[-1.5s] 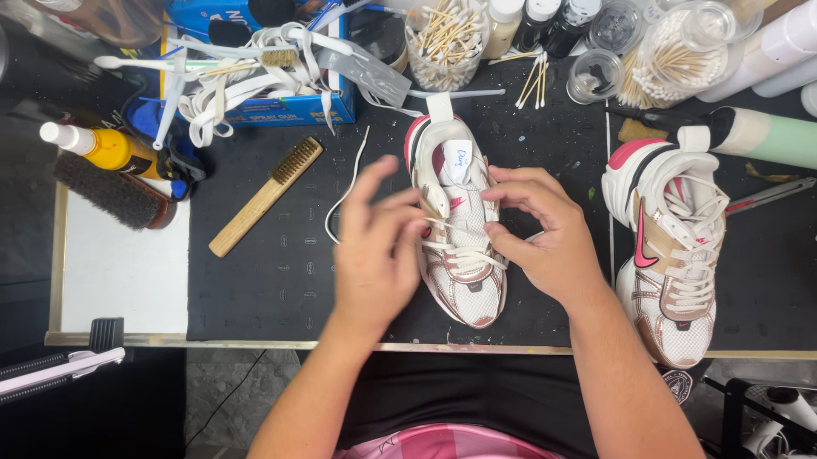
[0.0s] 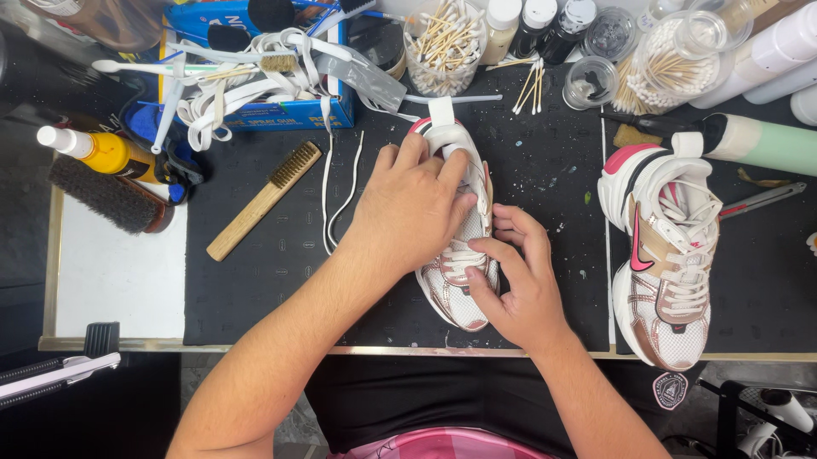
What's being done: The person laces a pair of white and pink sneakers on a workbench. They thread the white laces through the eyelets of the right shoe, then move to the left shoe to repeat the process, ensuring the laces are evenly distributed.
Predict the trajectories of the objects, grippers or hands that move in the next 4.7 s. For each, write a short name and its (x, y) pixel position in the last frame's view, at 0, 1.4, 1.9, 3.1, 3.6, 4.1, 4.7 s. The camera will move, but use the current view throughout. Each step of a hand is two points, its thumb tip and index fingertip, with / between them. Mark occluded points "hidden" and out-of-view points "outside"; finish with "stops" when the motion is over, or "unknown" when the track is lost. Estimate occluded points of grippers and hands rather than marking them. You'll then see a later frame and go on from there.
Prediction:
white shoelace: (460, 259) (409, 265) (520, 266) (460, 262) (478, 256) (473, 257) (467, 263)
left hand: (469, 201)/(457, 167) (457, 205)/(450, 183) (466, 216)/(462, 191) (469, 217)/(466, 205) (460, 214)/(455, 185) (465, 211)/(455, 186) (453, 295)/(457, 276)
right hand: (471, 270)/(474, 244) (420, 262)/(426, 248) (728, 295)/(752, 254) (486, 246)/(486, 230) (521, 245)/(522, 235) (506, 263)/(508, 255) (474, 283)/(481, 269)

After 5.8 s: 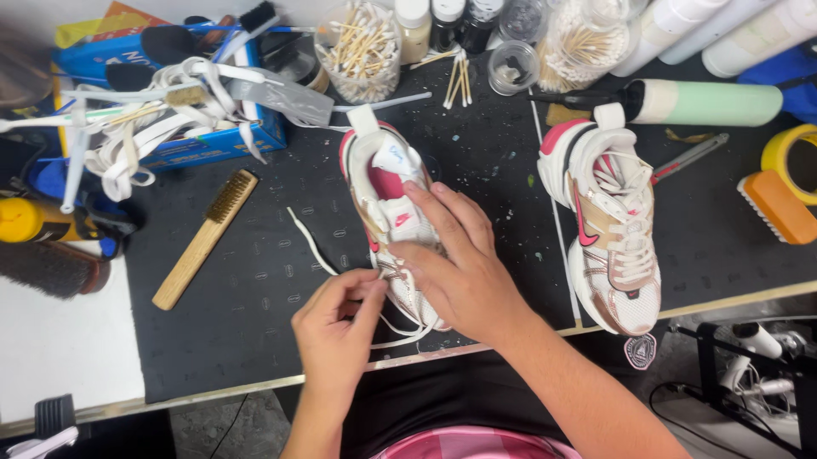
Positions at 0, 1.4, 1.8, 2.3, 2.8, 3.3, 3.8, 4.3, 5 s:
white and pink sneaker: (400, 219) (391, 220) (389, 218) (384, 222) (385, 220) (385, 210) (388, 209) (384, 210) (376, 221)
white shoelace: (393, 287) (372, 255) (378, 257) (376, 266) (377, 263) (373, 254) (372, 252) (374, 258) (370, 270)
left hand: (380, 285)/(372, 271) (373, 262)/(372, 260) (379, 258)/(379, 256) (369, 265)/(360, 262) (369, 262)/(363, 259) (362, 256)/(366, 253) (366, 249)/(376, 250) (365, 244)/(370, 242) (360, 245)/(341, 232)
right hand: (415, 270)/(399, 250) (381, 258)/(371, 241) (384, 255)/(377, 240) (386, 255)/(383, 242) (385, 254)/(379, 242) (378, 252)/(371, 240) (373, 249)/(369, 240) (368, 243)/(366, 235) (376, 247)/(375, 232)

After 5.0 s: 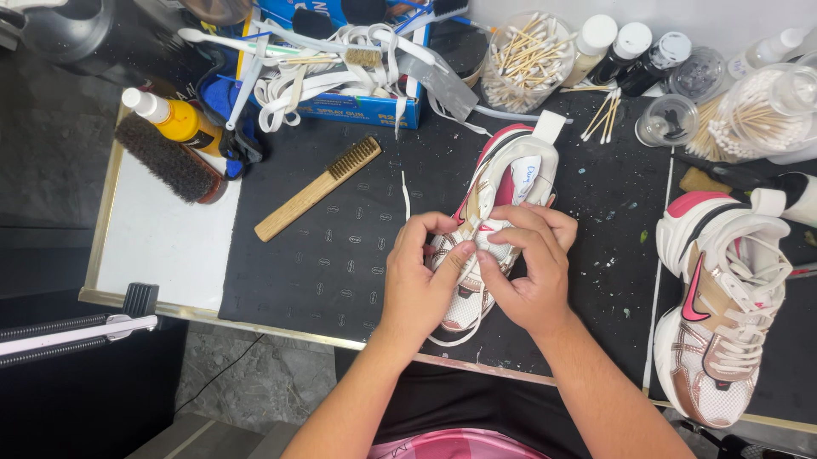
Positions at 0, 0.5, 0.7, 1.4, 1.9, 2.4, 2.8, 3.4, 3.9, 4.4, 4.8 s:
white and pink sneaker: (492, 227) (496, 225) (495, 224) (497, 222) (498, 227) (512, 247) (518, 252) (527, 251) (523, 248) (526, 250) (525, 258)
white shoelace: (470, 270) (473, 269) (474, 266) (482, 262) (484, 255) (511, 250) (526, 237) (539, 233) (529, 281) (542, 288) (527, 293)
left hand: (468, 244)/(453, 227) (476, 241)/(470, 207) (472, 240)/(468, 207) (474, 240)/(467, 232) (486, 208)/(481, 193) (506, 203)/(512, 205) (515, 227)/(524, 225) (527, 238)/(525, 234) (534, 255)/(526, 235) (534, 226)/(524, 219) (521, 217)/(516, 226)
right hand: (480, 251)/(490, 237) (485, 237)/(481, 207) (483, 227)/(475, 211) (478, 228)/(475, 208) (472, 251)/(478, 221) (517, 224)/(521, 221) (767, 126)/(757, 133) (615, 212)/(666, 199) (560, 338)/(556, 328) (626, 285)/(627, 268) (578, 323)/(591, 290)

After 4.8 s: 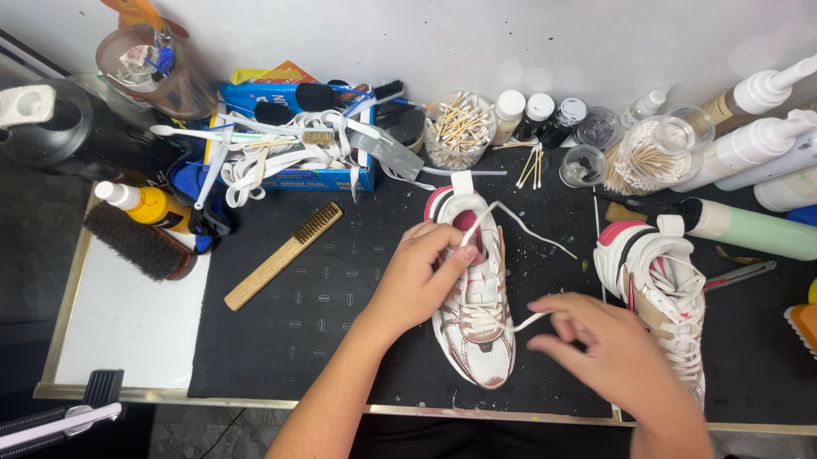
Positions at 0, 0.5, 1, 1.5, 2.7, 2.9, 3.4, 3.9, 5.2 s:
white shoelace: (485, 316) (489, 313) (501, 317) (520, 330) (501, 314) (502, 314) (499, 312) (506, 313) (480, 273)
left hand: (467, 249)/(466, 257) (346, 253)/(298, 228) (539, 361)/(556, 346) (514, 332)/(522, 318) (512, 297)/(514, 290) (511, 297)/(513, 290) (501, 298)/(515, 287) (502, 288)/(505, 277) (363, 156)/(344, 148)
right hand: (534, 338)/(542, 306) (811, 332)/(751, 301) (567, 343)/(546, 305) (532, 336)/(530, 318) (514, 309)/(515, 309) (512, 306)/(513, 308) (512, 305)/(536, 301) (500, 312)/(517, 298) (515, 303)/(512, 284)

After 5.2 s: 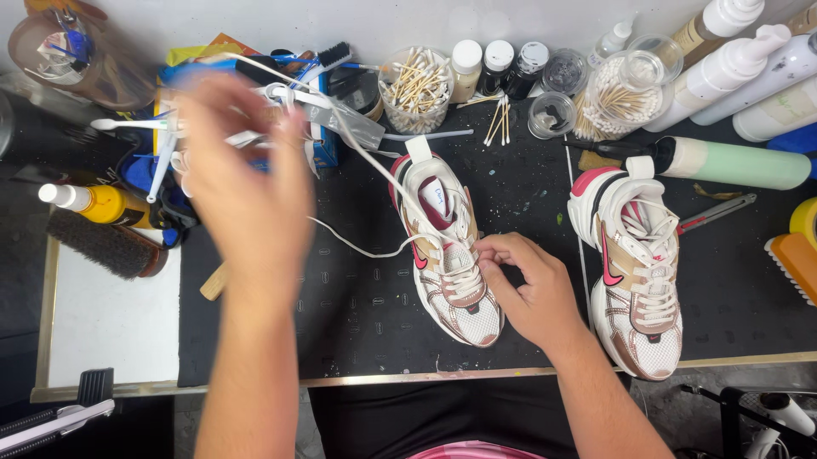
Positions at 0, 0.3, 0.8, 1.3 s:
white shoelace: (434, 237) (447, 250) (434, 245) (434, 248)
left hand: (290, 124)/(265, 117) (475, 285)/(464, 269) (453, 279)/(448, 275) (465, 279)/(458, 270)
right hand: (484, 263)/(480, 245) (477, 243)/(469, 223) (447, 240)/(451, 224) (450, 256)/(450, 233)

